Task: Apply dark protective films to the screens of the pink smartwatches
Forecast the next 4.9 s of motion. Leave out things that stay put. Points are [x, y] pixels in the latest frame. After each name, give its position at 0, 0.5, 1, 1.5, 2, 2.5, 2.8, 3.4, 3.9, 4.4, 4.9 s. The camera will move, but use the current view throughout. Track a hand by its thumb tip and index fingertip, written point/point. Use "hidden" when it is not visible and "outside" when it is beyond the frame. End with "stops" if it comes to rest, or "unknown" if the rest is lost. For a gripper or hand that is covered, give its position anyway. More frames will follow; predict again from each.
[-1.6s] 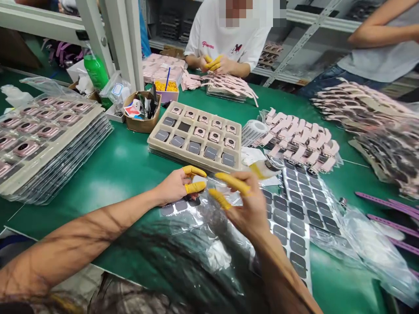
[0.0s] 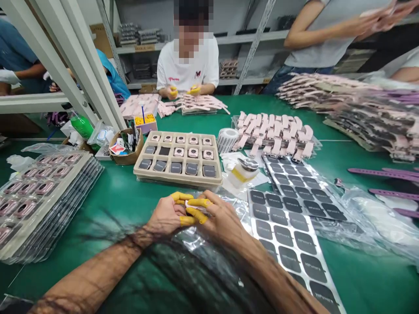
pink smartwatch body: [185, 208] [189, 207] [192, 207] [194, 206] [188, 208] [181, 186] [183, 190] [186, 192] [186, 193] [190, 197] [198, 210]
dark protective film: hidden hidden hidden hidden hidden [191, 217] [191, 217] [191, 217] [188, 218] [224, 208] [196, 210]
small white wiping cloth: [189, 204] [189, 203] [193, 209] [211, 202] [193, 208] hidden hidden hidden hidden hidden hidden
right hand: [195, 208]/[192, 205] [196, 207]/[192, 205] [196, 206]/[193, 203] [201, 202]/[201, 201] [197, 205]/[196, 203] [186, 216]/[187, 201] [187, 214]/[189, 203] [187, 213]/[191, 210] [191, 215]/[191, 217] [213, 219]/[217, 217] [194, 208]/[202, 204]

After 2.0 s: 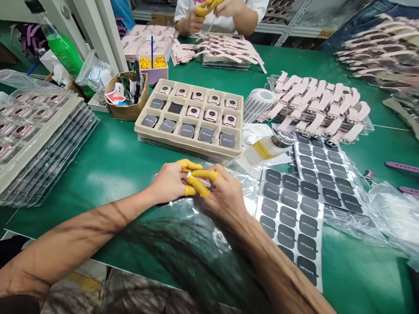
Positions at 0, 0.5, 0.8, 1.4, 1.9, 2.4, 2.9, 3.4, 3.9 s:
pink smartwatch body: [191, 178] [185, 155] [186, 160] [189, 163] [190, 163] [193, 168] [201, 182] stops
dark protective film: hidden [192, 187] [192, 187] [192, 187] [189, 188] [241, 183] [202, 182] stops
left hand: [202, 195]/[201, 172] [193, 168]/[189, 152] [194, 174]/[191, 154] [195, 177]/[192, 156] [200, 182]/[191, 156] [203, 186]/[196, 160] [204, 195]/[205, 173] stops
right hand: [204, 177]/[202, 174] [188, 186]/[191, 171] [189, 184]/[193, 173] [189, 183]/[193, 181] [194, 185]/[192, 188] [225, 195]/[227, 192] [202, 180]/[208, 176] stops

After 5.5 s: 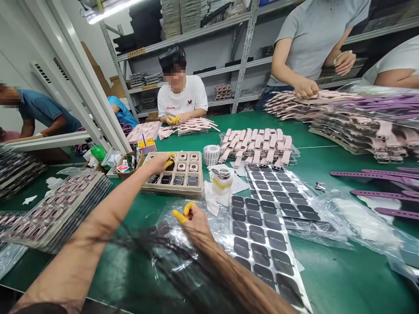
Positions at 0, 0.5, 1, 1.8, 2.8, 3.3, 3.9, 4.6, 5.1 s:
pink smartwatch body: [170, 163] [167, 209] [166, 214] [176, 215] [177, 217] [176, 216] [176, 216] [159, 198] [162, 200]
small white wiping cloth: [212, 206] [212, 206] [205, 203] [194, 197] [174, 210] [173, 210] [177, 211] hidden hidden
left hand: [170, 162]/[171, 161] [173, 214]/[172, 206] [163, 210]/[170, 212] [179, 226]/[179, 209] [178, 230]/[181, 215] [178, 228]/[180, 213] [178, 229]/[179, 214] [164, 205]/[163, 196] [167, 209]/[164, 197]
right hand: [172, 212]/[186, 216] [181, 216]/[175, 210] unknown

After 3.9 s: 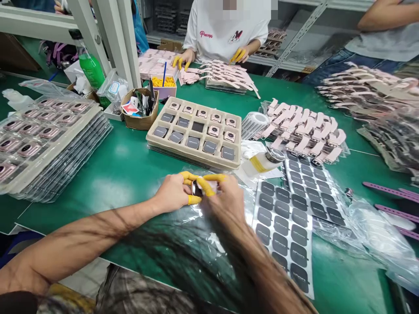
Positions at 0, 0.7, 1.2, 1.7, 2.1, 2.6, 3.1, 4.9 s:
pink smartwatch body: [197, 188] [185, 165] [188, 168] [191, 172] [201, 188] [201, 189] [200, 188] hidden
dark protective film: hidden [183, 195] [184, 194] [195, 191] [204, 188] [202, 189] [202, 188] hidden
small white wiping cloth: [200, 182] hidden hidden [228, 182] stops
left hand: [200, 204]/[200, 185] [197, 177]/[188, 162] [199, 182]/[188, 163] [202, 186]/[192, 166] [204, 202]/[203, 181] [204, 202]/[204, 181] [203, 202]/[204, 183] [208, 127]/[210, 124]
right hand: [211, 183]/[211, 182] [186, 191]/[187, 186] [196, 191]/[188, 190] [206, 209]/[207, 211] [208, 184]/[208, 184] [207, 184]/[206, 186] [205, 185]/[205, 186] [191, 193]/[189, 195]

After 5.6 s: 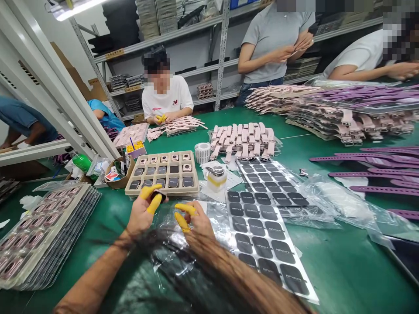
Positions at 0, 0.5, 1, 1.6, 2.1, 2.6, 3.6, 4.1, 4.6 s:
pink smartwatch body: [158, 196] [161, 216] [166, 215] [170, 219] [173, 221] [174, 220] [141, 198] [146, 198] [147, 199]
dark protective film: hidden hidden hidden hidden hidden hidden [158, 236] [156, 245] hidden
small white wiping cloth: [200, 207] [200, 207] [200, 207] [194, 208] [171, 216] [173, 212] [194, 205] stops
left hand: [164, 194]/[164, 186] [167, 214]/[164, 208] [175, 225]/[169, 208] [177, 230]/[173, 212] [177, 232]/[178, 216] [178, 234]/[179, 215] [147, 201]/[144, 193] [152, 203]/[149, 193] [154, 205]/[151, 193]
right hand: [176, 220]/[171, 210] [174, 228]/[176, 230] [181, 231]/[180, 227] [199, 210]/[198, 211] [176, 222]/[171, 220] [175, 215]/[176, 214] [155, 235]/[159, 225] [161, 240]/[156, 242] [162, 288]/[144, 278]

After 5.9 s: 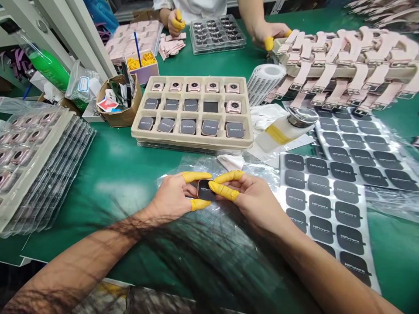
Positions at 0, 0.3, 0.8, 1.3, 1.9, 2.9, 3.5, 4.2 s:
pink smartwatch body: [206, 189] [206, 190] [204, 189] [216, 84] hidden [212, 106] stops
pink smartwatch body: [234, 107] [234, 107] [234, 107] [234, 107] hidden [187, 166] [200, 180] [199, 180]
dark protective film: [206, 189] [207, 190] [204, 189] [215, 84] hidden [212, 106] stops
small white wiping cloth: [231, 162] [231, 162] [231, 162] [231, 162] [231, 162] [230, 160] [216, 170] [229, 164]
left hand: [209, 206]/[210, 179] [208, 205]/[210, 179] [218, 209]/[210, 183] [219, 74]/[208, 89] [233, 102]/[236, 102] [203, 175]/[187, 158] [207, 197]/[203, 172] [208, 201]/[201, 171]
right hand: [208, 193]/[213, 184] [208, 193]/[213, 183] [214, 175]/[215, 175] [188, 203]/[191, 202] [184, 205]/[191, 202] [213, 178]/[216, 172] [210, 171]/[211, 174] [223, 166]/[224, 168]

